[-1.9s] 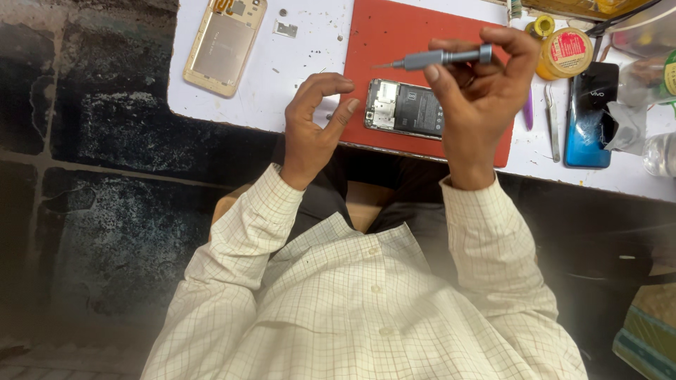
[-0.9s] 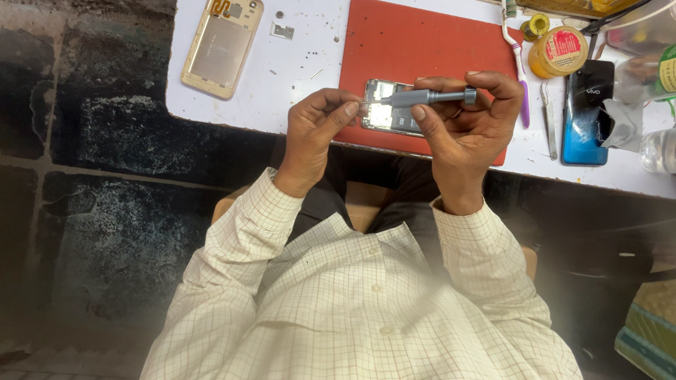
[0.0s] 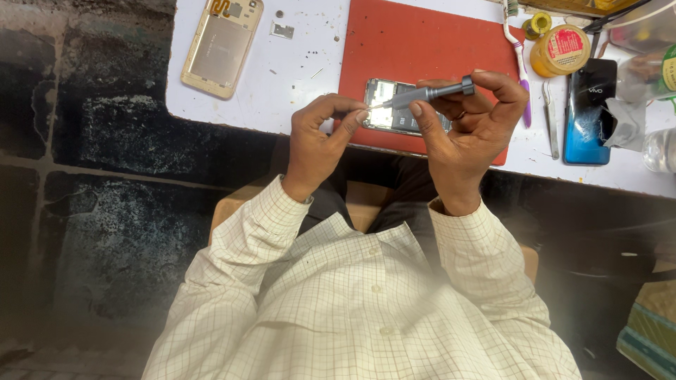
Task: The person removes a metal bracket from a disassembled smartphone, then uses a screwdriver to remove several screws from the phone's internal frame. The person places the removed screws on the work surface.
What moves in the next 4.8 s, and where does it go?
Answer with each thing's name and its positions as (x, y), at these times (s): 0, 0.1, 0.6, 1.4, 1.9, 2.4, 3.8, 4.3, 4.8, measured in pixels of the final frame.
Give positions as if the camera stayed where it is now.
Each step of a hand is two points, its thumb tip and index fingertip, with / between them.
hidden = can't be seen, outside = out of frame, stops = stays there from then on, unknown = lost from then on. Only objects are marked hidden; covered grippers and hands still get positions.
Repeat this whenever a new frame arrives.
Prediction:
grey precision screwdriver: (425, 94) (424, 94) (427, 93) (398, 53) (396, 52) (397, 51) (384, 53) stops
left hand: (362, 112)/(364, 110) (362, 112)/(364, 110) (370, 116)/(370, 104) (378, 130)/(369, 107) stops
right hand: (416, 101)/(474, 83) (412, 105)/(472, 84) (415, 104)/(473, 83) (390, 65)/(420, 29) (386, 64)/(413, 28) (387, 63)/(416, 27) (387, 63)/(400, 30) (384, 64)/(394, 33) (381, 64)/(400, 23)

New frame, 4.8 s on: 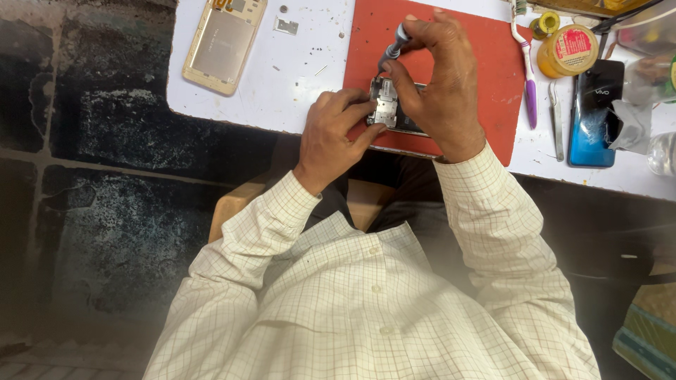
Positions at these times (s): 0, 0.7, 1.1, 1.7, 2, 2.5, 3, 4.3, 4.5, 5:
grey precision screwdriver: (393, 50) (392, 52) (449, 29) (495, 67) (515, 82) (509, 82) (513, 82) (453, 106) (454, 104) (443, 84)
left hand: (383, 129)/(374, 106) (382, 128)/(375, 107) (379, 125)/(370, 107) (352, 95)/(355, 88) (364, 31)/(362, 22) (377, 7)/(366, 19) (376, 28)/(369, 30) (388, 108)/(377, 101) (389, 105)/(379, 97) (353, 92)/(355, 92)
right hand: (387, 62)/(408, 21) (388, 61)/(409, 36) (433, 40)/(486, 14) (484, 71)/(542, 57) (503, 85)/(560, 76) (497, 84)/(556, 75) (502, 84)/(560, 77) (441, 113)/(501, 100) (441, 113)/(502, 102) (432, 94)/(492, 75)

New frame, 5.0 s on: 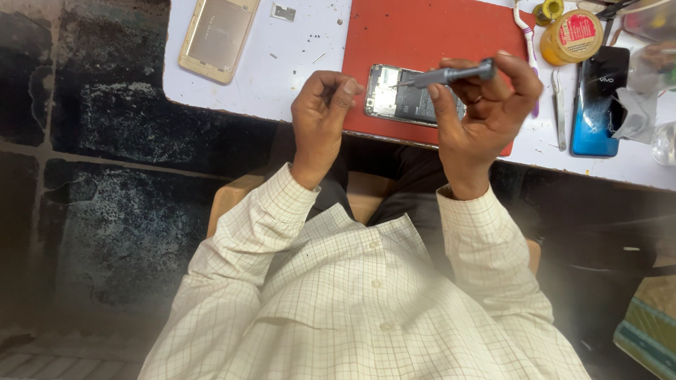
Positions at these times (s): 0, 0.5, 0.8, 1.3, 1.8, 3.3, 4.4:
grey precision screwdriver: (444, 76) (413, 67) (411, 66) (399, 61) (393, 61) (399, 61) (415, 31)
right hand: (432, 86)/(495, 66) (403, 77)/(444, 43) (401, 77)/(440, 44) (397, 76)/(422, 35) (390, 68)/(407, 33) (389, 71)/(411, 36) (404, 41)/(446, 9)

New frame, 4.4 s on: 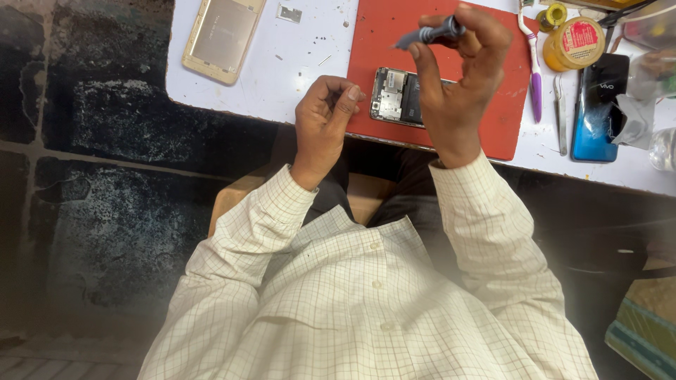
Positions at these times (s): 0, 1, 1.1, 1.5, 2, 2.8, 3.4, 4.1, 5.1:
grey precision screwdriver: (427, 35) (423, 63) (423, 71) (413, 82) (414, 82) (413, 84) (414, 84) (416, 83) (441, 86)
left hand: (354, 90)/(356, 93) (353, 86)/(355, 81) (355, 87)/(357, 80) (355, 88)/(359, 85) (348, 84)/(355, 87) (345, 83)/(355, 87) (350, 86)/(355, 87) (352, 87)/(357, 90) (330, 72)/(353, 74)
right hand: (415, 45)/(459, 15) (417, 72)/(465, 49) (416, 78)/(463, 59) (406, 92)/(456, 62) (409, 92)/(460, 72) (411, 94)/(464, 80) (410, 92)/(465, 79) (408, 92)/(463, 79) (429, 97)/(490, 81)

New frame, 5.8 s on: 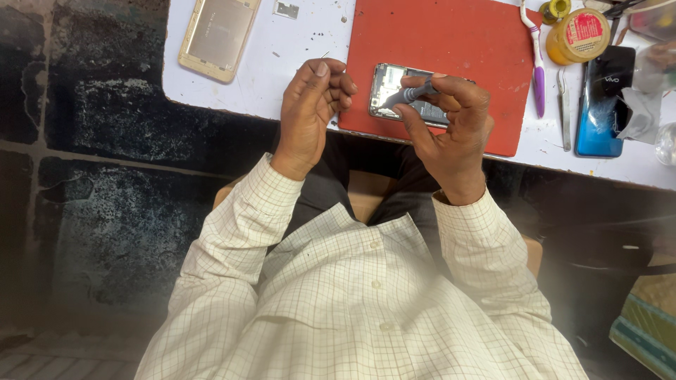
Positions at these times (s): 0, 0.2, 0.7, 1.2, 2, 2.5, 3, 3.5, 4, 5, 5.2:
grey precision screwdriver: (408, 94) (407, 94) (390, 95) (389, 94) (395, 92) (392, 91) (390, 92) (429, 71) (430, 3) (408, 55) (406, 56)
left hand: (322, 67)/(342, 71) (321, 66)/(342, 71) (322, 67)/(343, 71) (321, 67)/(342, 72) (322, 69)/(342, 74) (322, 68)/(341, 73) (322, 68)/(341, 73) (323, 69)/(341, 73) (322, 69)/(339, 72) (345, 83)/(353, 74) (346, 83)/(352, 79)
right hand: (396, 107)/(438, 78) (395, 106)/(435, 79) (387, 110)/(406, 79) (383, 109)/(400, 78) (379, 102)/(403, 67) (379, 107)/(403, 75) (385, 102)/(400, 72) (415, 81)/(469, 55) (423, 8)/outside (416, 56)/(457, 25) (413, 58)/(456, 26)

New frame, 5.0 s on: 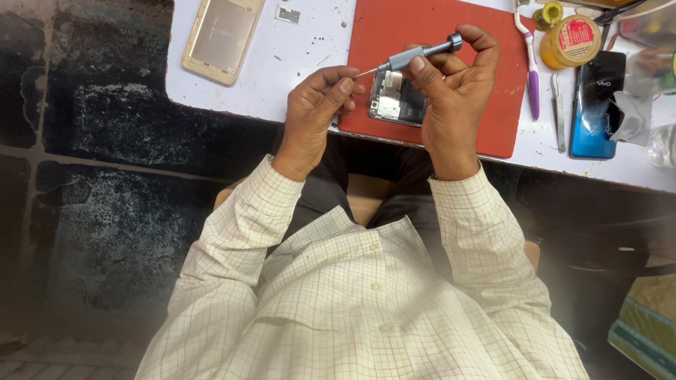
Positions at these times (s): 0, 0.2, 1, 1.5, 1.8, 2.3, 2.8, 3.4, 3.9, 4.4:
grey precision screwdriver: (410, 57) (408, 58) (409, 67) (411, 68) (417, 69) (440, 74) (515, 103) (496, 131) (489, 129) (484, 129)
opened smartphone with exposed battery: (410, 99) (410, 99) (410, 99) (410, 99) (410, 99) (410, 99) (450, 98) (472, 98) stops
left hand: (348, 84)/(356, 76) (348, 85)/(355, 81) (346, 84)/(350, 84) (349, 85)/(352, 85) (357, 89)/(357, 86) (362, 90)/(364, 80) (391, 124)/(405, 59) (397, 126)/(410, 73) stops
right hand: (418, 58)/(458, 28) (415, 60)/(457, 29) (407, 71)/(461, 45) (408, 73)/(460, 49) (411, 75)/(467, 52) (434, 80)/(491, 66) (504, 107)/(570, 101) (483, 133)/(547, 141) (474, 132)/(537, 138) (470, 133)/(533, 136)

